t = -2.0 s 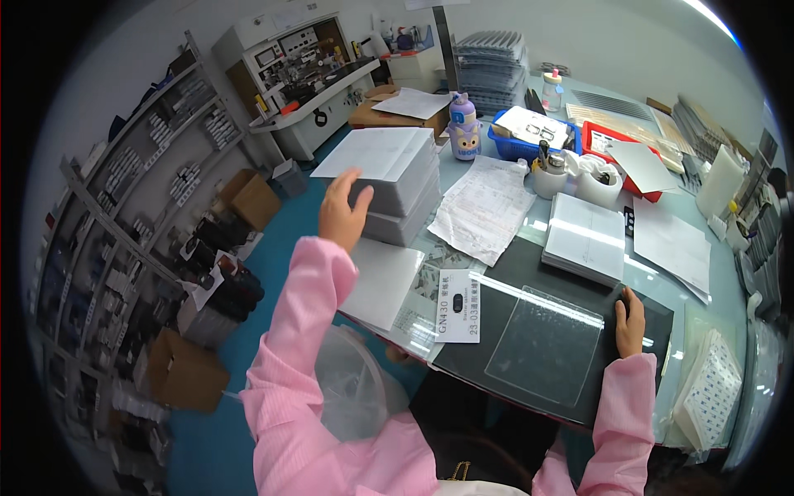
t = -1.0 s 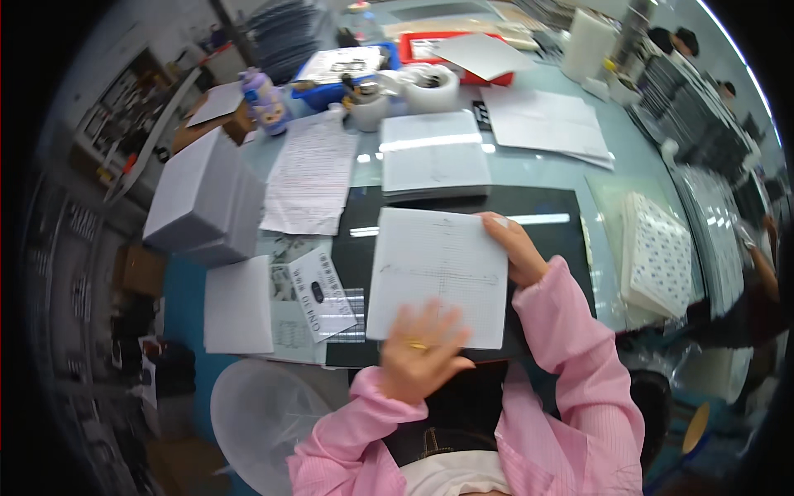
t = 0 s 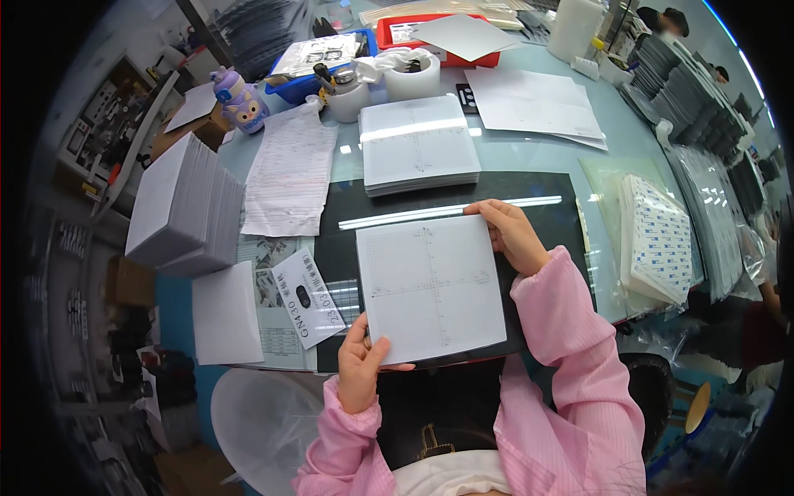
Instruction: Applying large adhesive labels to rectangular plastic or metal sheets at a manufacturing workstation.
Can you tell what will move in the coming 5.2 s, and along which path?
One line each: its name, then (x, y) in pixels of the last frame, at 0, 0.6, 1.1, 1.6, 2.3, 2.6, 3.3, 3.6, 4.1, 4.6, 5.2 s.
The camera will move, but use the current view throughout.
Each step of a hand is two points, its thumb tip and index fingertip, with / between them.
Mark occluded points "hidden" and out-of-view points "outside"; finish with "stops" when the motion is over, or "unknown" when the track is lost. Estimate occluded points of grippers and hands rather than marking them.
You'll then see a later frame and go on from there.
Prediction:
square white panel with printed crosshair: (432, 288) (454, 259) (456, 260) (458, 264) (477, 257) (478, 252) (363, 315) (361, 325) (437, 337) (479, 219) (445, 265)
clear protective film: hidden hidden hidden hidden hidden hidden (430, 267) (417, 279) (357, 292) (201, 446) hidden
left hand: (386, 338)/(380, 308) (381, 332)/(403, 324) (395, 336)/(407, 334) (394, 343)/(409, 338) (461, 330)/(471, 318) (461, 332)/(470, 324) (464, 320)/(458, 317) (468, 316)/(461, 316) (448, 300)/(452, 295) (187, 449)/(179, 445) (283, 454)/(283, 455)
right hand: (479, 203)/(466, 213) (498, 192)/(491, 194) (498, 191)/(491, 192) (495, 193)/(488, 193) (491, 195)/(483, 203) (489, 194)/(481, 200) (458, 204)/(461, 238) (407, 218)/(440, 233) (412, 211)/(438, 221) (521, 139)/(540, 164) (472, 187)/(488, 219)

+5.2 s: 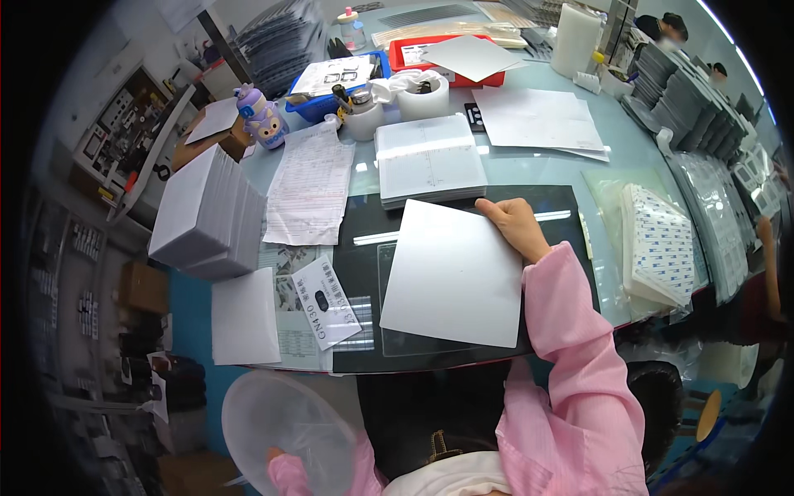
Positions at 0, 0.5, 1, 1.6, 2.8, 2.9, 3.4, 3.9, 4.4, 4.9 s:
square white panel with printed crosshair: (455, 273) (452, 282) (435, 283) outside (418, 266) (422, 277) (442, 292) (446, 291) (487, 310) (457, 297)
left hand: (291, 460)/(290, 461) (324, 390)/(326, 381) (388, 314)/(393, 299) (343, 325)/(387, 317) (382, 326)/(377, 299) (390, 331)/(388, 309) (427, 352)/(417, 329) (444, 355)/(431, 332) (450, 364)/(454, 345) (481, 387)/(495, 373)
right hand: (479, 200)/(495, 230) (475, 206)/(497, 234) (489, 198)/(480, 179) (642, 6)/outside (470, 239)/(458, 249) (470, 244)/(461, 258) (497, 209)/(495, 250) (506, 201)/(499, 242) (537, 203)/(486, 206) (443, 243)/(472, 242)

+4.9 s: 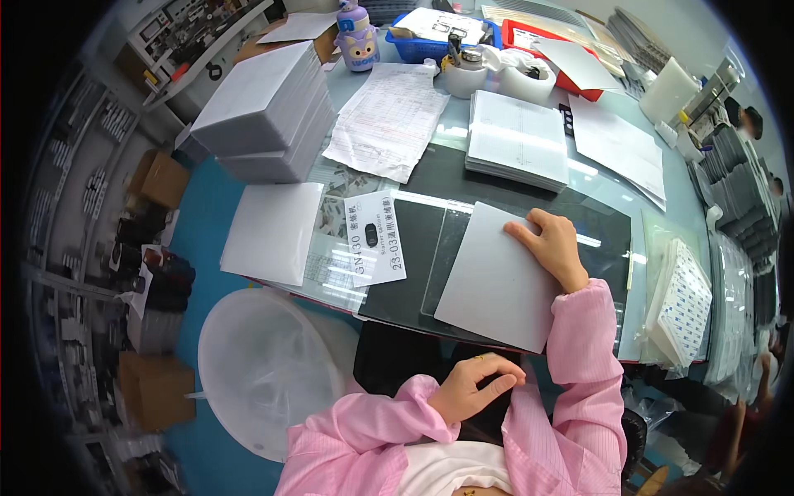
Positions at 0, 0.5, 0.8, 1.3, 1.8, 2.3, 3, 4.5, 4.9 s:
square white panel with printed crosshair: (502, 279) (485, 276) (488, 275) stops
3M adhesive sheet with blue logos: (684, 306) (684, 306) (684, 306) (684, 306) (669, 299) (700, 289) (466, 358) (446, 356) (576, 188)
white release liner sheet: hidden hidden hidden hidden hidden hidden hidden (424, 324) (340, 236)
left hand: (509, 374)/(522, 365) (500, 368)/(511, 332) (493, 363)/(509, 333) (486, 366)/(512, 340) (479, 365)/(511, 340) (484, 354)/(516, 336) (494, 311)/(493, 280) (466, 328)/(475, 316) (276, 249)/(275, 254)
right hand: (511, 223)/(536, 232) (483, 229)/(510, 225) (482, 229)/(509, 225) (490, 215)/(508, 219) (686, 258)/(696, 260) (728, 301)/(724, 305) (512, 315)/(513, 313) (512, 323)/(521, 307) (653, 237)/(653, 242)

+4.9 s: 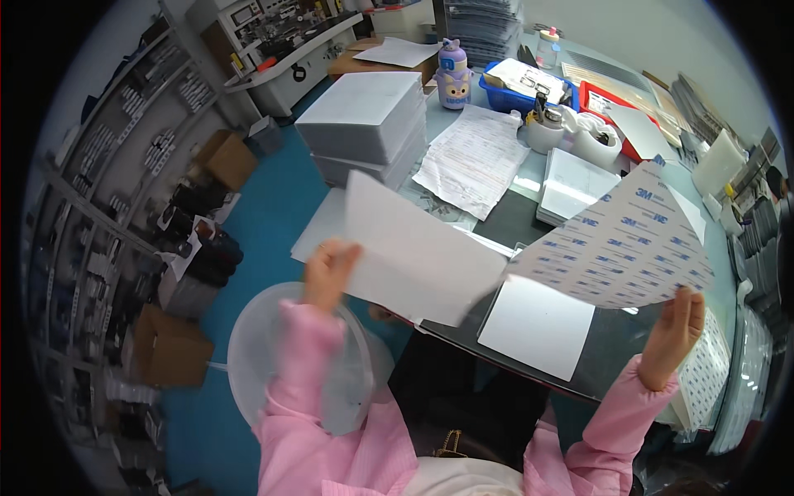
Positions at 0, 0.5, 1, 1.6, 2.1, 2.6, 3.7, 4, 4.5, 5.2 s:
3M adhesive sheet with blue logos: (624, 248) (621, 242) (592, 283) (555, 298) (545, 304) (544, 304) (546, 303) (547, 304) stops
white release liner sheet: (416, 254) (323, 196) (349, 240) stops
left hand: (358, 251)/(354, 256) (291, 230)/(285, 226) (466, 324)/(447, 256) (473, 328)/(467, 296) (466, 354)/(474, 348) (466, 355)/(474, 349) (461, 354)/(477, 345) (462, 354)/(477, 345) (460, 353)/(475, 345) (511, 388)/(532, 375)
right hand: (681, 294)/(680, 298) (689, 293)/(687, 294) (660, 305)/(662, 306) (590, 317)/(606, 293) (583, 325)/(600, 299) (583, 325)/(599, 300) (581, 329)/(599, 304) (581, 329)/(599, 304) (578, 329)/(596, 305) (574, 329)/(593, 305)

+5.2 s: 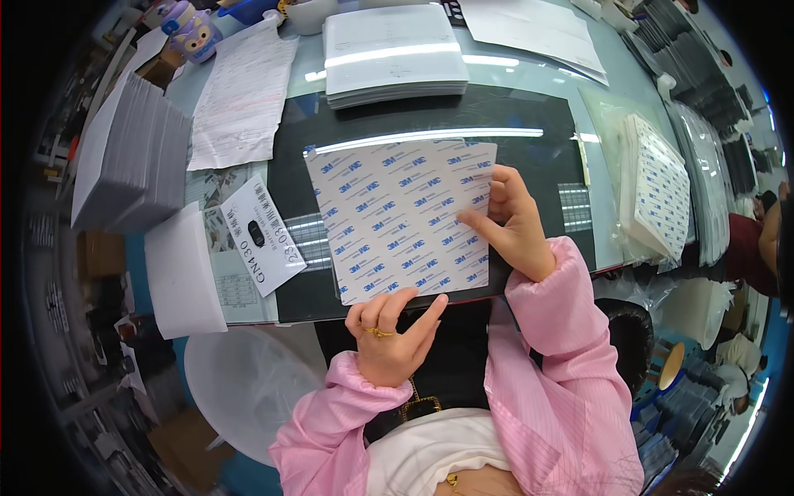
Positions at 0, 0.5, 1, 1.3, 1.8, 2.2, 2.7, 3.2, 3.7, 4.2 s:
white GN430 scraper card: (262, 236) (262, 236) (262, 235) (298, 305) (353, 319) (408, 238) (381, 195) (481, 252) (298, 237) (450, 284)
left hand: (427, 323)/(439, 302) (441, 318)/(450, 295) (317, 287)/(276, 239) (323, 349)/(302, 311) (368, 329)/(378, 313) (419, 251)/(430, 234) (384, 201)/(393, 207) (478, 263)/(480, 267) (310, 240)/(307, 246) (457, 281)/(451, 285)
right hand: (462, 217)/(473, 176) (458, 218)/(469, 176) (470, 215)/(477, 178) (478, 203)/(483, 176) (481, 205)/(483, 176) (490, 184)/(483, 161) (542, 144)/(547, 122) (537, 141)/(543, 122) (548, 144)/(552, 125) (550, 142)/(551, 123)

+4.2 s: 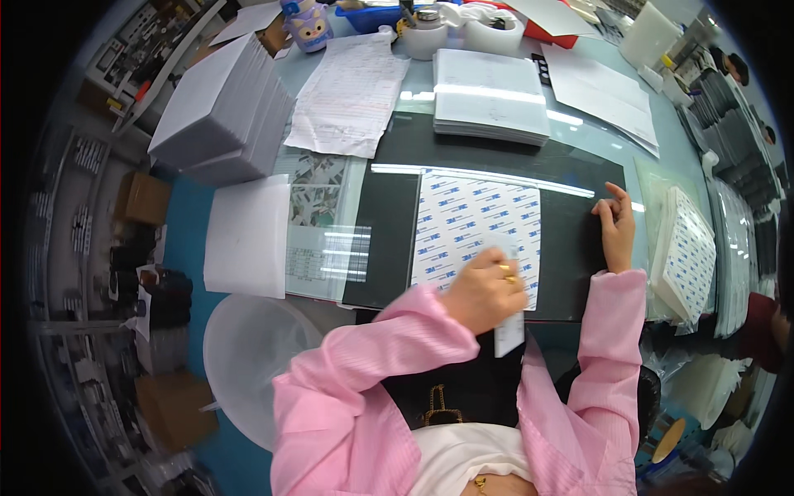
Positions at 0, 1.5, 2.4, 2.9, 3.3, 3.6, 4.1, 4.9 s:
square white panel with printed crosshair: hidden hidden (473, 113) (493, 88) stops
square white panel with printed crosshair: (197, 91) (197, 91) (197, 91) (197, 91) (197, 91) (197, 91) (183, 91) (464, 219)
white GN430 scraper card: (506, 300) (341, 229) stops
left hand: (509, 301)/(504, 303) (513, 321)/(517, 292) (387, 168)/(376, 144) (451, 128)/(440, 110) (471, 141)/(464, 115) (230, 102)/(224, 89) (193, 106)/(196, 92) (486, 295)/(509, 279)
right hand: (603, 202)/(607, 185) (549, 179)/(553, 194) (518, 153)/(520, 133) (535, 122)/(548, 111) (556, 127)/(561, 117) (556, 150)/(552, 139) (539, 161)/(537, 151) (540, 158)/(511, 158)

